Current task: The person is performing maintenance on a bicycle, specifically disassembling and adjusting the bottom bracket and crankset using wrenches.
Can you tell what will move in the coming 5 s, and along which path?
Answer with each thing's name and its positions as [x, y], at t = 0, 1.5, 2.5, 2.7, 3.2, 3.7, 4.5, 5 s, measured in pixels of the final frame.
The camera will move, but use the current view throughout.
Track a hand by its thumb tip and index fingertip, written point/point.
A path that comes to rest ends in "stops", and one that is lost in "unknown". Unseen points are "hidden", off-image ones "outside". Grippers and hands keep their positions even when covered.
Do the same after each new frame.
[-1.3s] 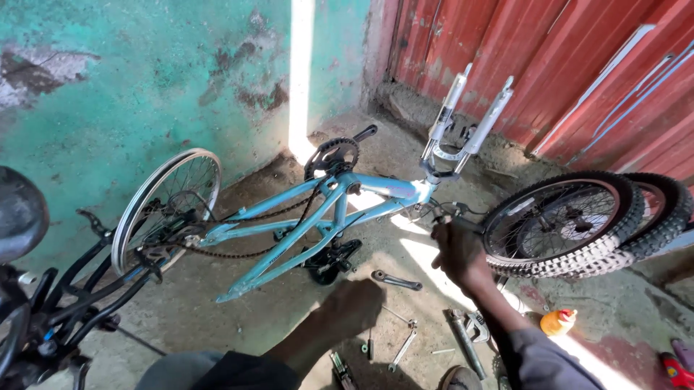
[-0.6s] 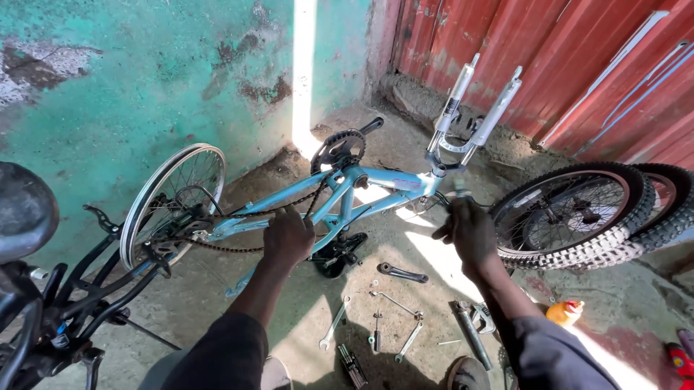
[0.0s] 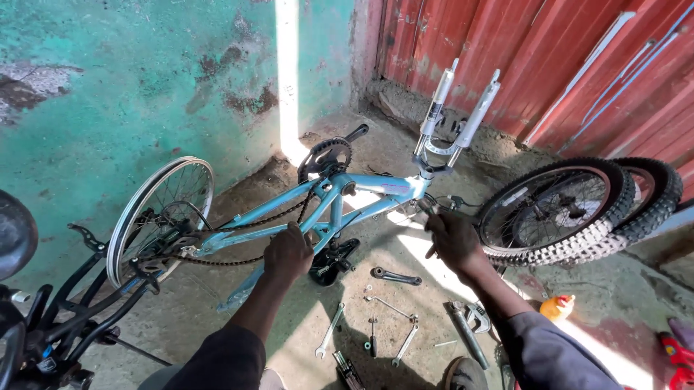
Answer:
light blue bicycle frame: [338, 193] [335, 190] [338, 200] [339, 197] [338, 203] [384, 195] [420, 207] [414, 212]
socket wrench with black handle: [430, 208] [437, 193] [397, 238] [401, 244] [384, 243] [393, 242] [452, 237] [470, 235]
black crankset with chainring: [326, 160] [324, 158] [328, 169] [328, 167] [326, 173] [374, 157] [406, 175] [403, 193]
left hand: [303, 238]/[290, 230] [314, 244]/[288, 236] [310, 237]/[298, 252] [311, 238]/[300, 255] [290, 278]/[277, 290] [379, 262]/[371, 272] [369, 240]/[348, 238] [419, 317]/[402, 316]
right hand: [432, 218]/[424, 232] [421, 212]/[412, 223] [406, 243]/[398, 259] [405, 251]/[395, 264] [387, 242]/[379, 256] [391, 248]/[382, 258] [454, 238]/[427, 242] [468, 241]/[452, 249]

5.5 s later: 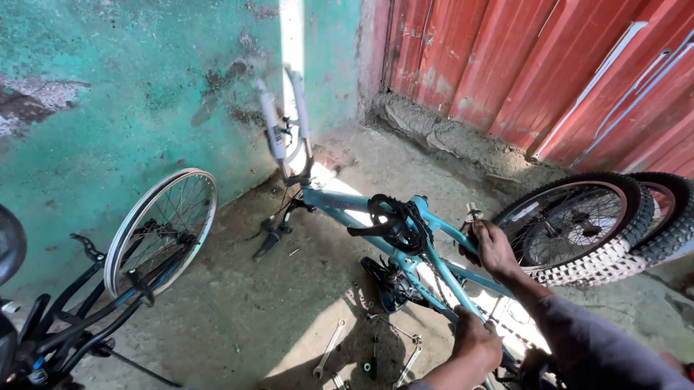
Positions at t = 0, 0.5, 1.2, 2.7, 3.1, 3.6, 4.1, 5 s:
light blue bicycle frame: [403, 230] [400, 227] [408, 218] [385, 246] [384, 243] [389, 242] [389, 250] [392, 246]
socket wrench with black handle: [474, 214] [491, 219] [491, 227] [465, 327] [404, 320] stops
small black-handled screwdriver: [374, 363] [374, 363] [374, 363] [374, 363] [378, 351] [383, 375] [423, 322] [434, 269]
black crankset with chainring: [397, 223] [405, 217] [430, 217] [419, 244] [405, 234] [414, 228] [432, 249] [443, 242]
left hand: [488, 324]/[456, 309] [480, 306]/[481, 302] [406, 288]/[392, 289] [364, 295]/[357, 239] [371, 296]/[358, 241] [377, 293]/[362, 238] [383, 297]/[364, 241] [375, 288]/[369, 236]
right hand: [481, 222]/[468, 240] [495, 227]/[485, 240] [482, 235]/[478, 250] [459, 344]/[449, 349] [388, 359]/[399, 356] [379, 386]/outside [415, 336]/[413, 329] [436, 266]/[416, 282]

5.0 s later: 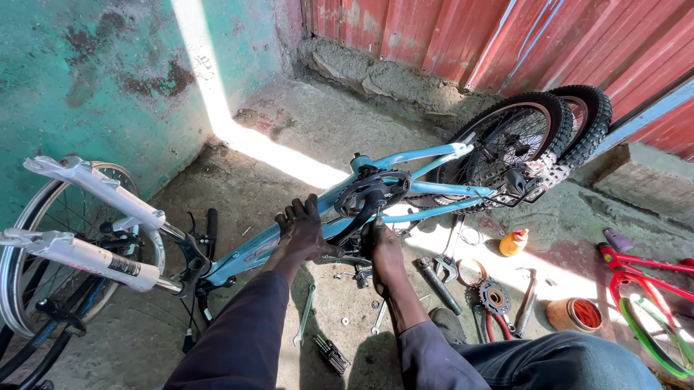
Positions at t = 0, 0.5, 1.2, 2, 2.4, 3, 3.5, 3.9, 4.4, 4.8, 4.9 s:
socket wrench with black handle: [362, 275] [362, 275] [362, 275] [362, 255] [378, 233] [383, 232] [478, 146] [458, 140] [463, 141] [508, 122] [471, 137]
small black-handled screwdriver: [377, 220] [377, 213] [370, 299] [363, 341] stops
black crankset with chainring: [373, 193] [375, 189] [368, 193] [359, 182] [389, 208] stops
left hand: [327, 249]/[311, 198] [326, 247]/[311, 195] [338, 249]/[311, 201] [336, 253]/[308, 201] [333, 220]/[323, 207] [381, 232]/[377, 211] [355, 192]/[393, 174] [174, 153]/[180, 150] [239, 161]/[241, 157] [260, 166]/[261, 162] [273, 164]/[273, 158]
right hand: [381, 216]/[364, 235] [383, 211]/[369, 219] [378, 291]/[365, 297] [362, 268]/[361, 269] [379, 235]/[377, 236] [404, 230]/[403, 225] [458, 175]/[431, 174] [453, 160]/[440, 160] [456, 159]/[439, 167] [491, 139]/[463, 151] [467, 151]/[448, 166]

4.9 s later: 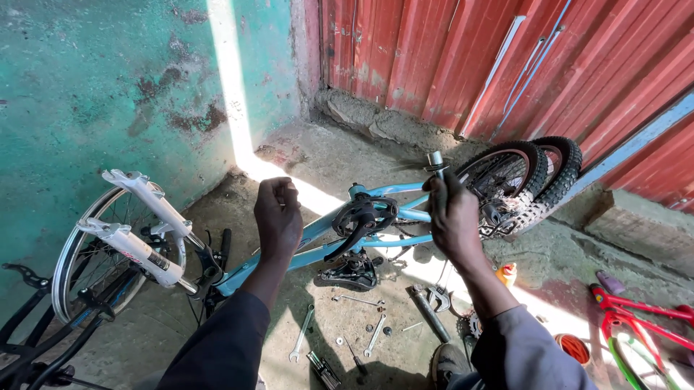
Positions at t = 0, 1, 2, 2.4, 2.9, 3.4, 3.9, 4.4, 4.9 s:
socket wrench with black handle: [437, 167] [386, 227] [376, 236] [391, 242] [387, 243] [389, 243] [386, 246] stops
black crankset with chainring: [364, 217] [364, 217] [364, 217] [364, 217] [364, 217] [371, 212] [364, 203] [360, 187] [380, 167]
left hand: [287, 185]/[287, 182] [379, 225]/[392, 237] [356, 222]/[368, 220] [377, 231]/[380, 233] [351, 261]/[346, 258] [343, 242]/[333, 245] [348, 226]/[332, 239] [354, 188]/[358, 207] [369, 187]/[378, 196]
right hand: [437, 178]/[424, 190] [384, 227]/[389, 252] [379, 228]/[377, 236] [394, 235]/[383, 248] [394, 237]/[379, 247] [384, 230]/[362, 238] [380, 234]/[361, 242] [388, 235]/[361, 242] [386, 228]/[367, 233]

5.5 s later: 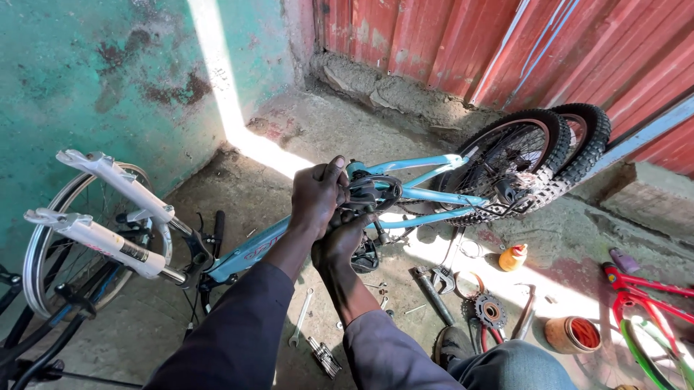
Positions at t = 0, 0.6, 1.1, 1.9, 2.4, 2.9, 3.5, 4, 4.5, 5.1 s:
socket wrench with black handle: [372, 223] [371, 235] [373, 237] [385, 236] [379, 239] [381, 239] [368, 235] [368, 226] [374, 231] [378, 229]
black crankset with chainring: [372, 195] [365, 200] [361, 202] [367, 198] [369, 193] [359, 194] [356, 202] [356, 202] [371, 201] [369, 195]
left hand: [336, 161]/[346, 186] [355, 169]/[356, 180] [343, 195]/[332, 188] [366, 192]/[370, 180] [384, 200]/[405, 179] [397, 204]/[410, 189] [343, 231]/[340, 220] [329, 237]/[323, 236] [341, 225]/[330, 231] [360, 224]/[337, 237]
right hand: [378, 210]/[353, 219] [378, 212]/[348, 219] [380, 215]/[354, 215] [387, 224]/[362, 234] [363, 213]/[347, 215] [358, 207]/[328, 216] [351, 205]/[307, 222] [358, 219]/[366, 225] [404, 216]/[420, 210] [453, 106]/[453, 116]

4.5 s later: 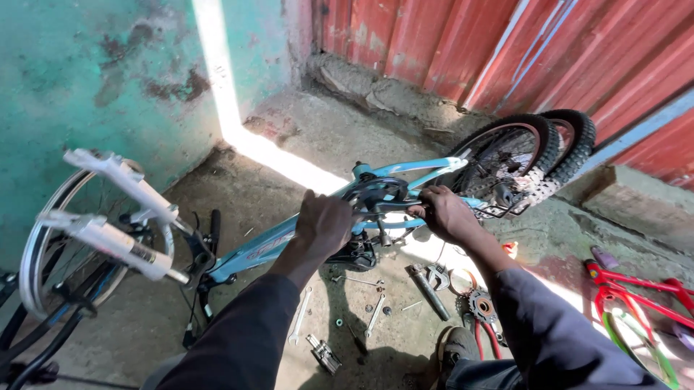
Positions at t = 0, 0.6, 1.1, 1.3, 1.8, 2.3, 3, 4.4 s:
socket wrench with black handle: [380, 225] [383, 223] [357, 264] [366, 272] [387, 239] [377, 228] [373, 227] [374, 195]
left hand: [347, 219]/[336, 225] [365, 218]/[343, 231] [354, 269]/[337, 281] [354, 273]/[340, 277] [369, 245]/[363, 246] [358, 242]/[371, 228] [330, 241]/[328, 230] [373, 203]/[359, 176]
right hand: [408, 211]/[423, 206] [461, 105]/[459, 115] [421, 173]/[419, 182] [428, 176]/[422, 181] [387, 244]/[374, 235] [368, 222]/[368, 223] [367, 219]/[365, 213] [387, 203]/[351, 204]

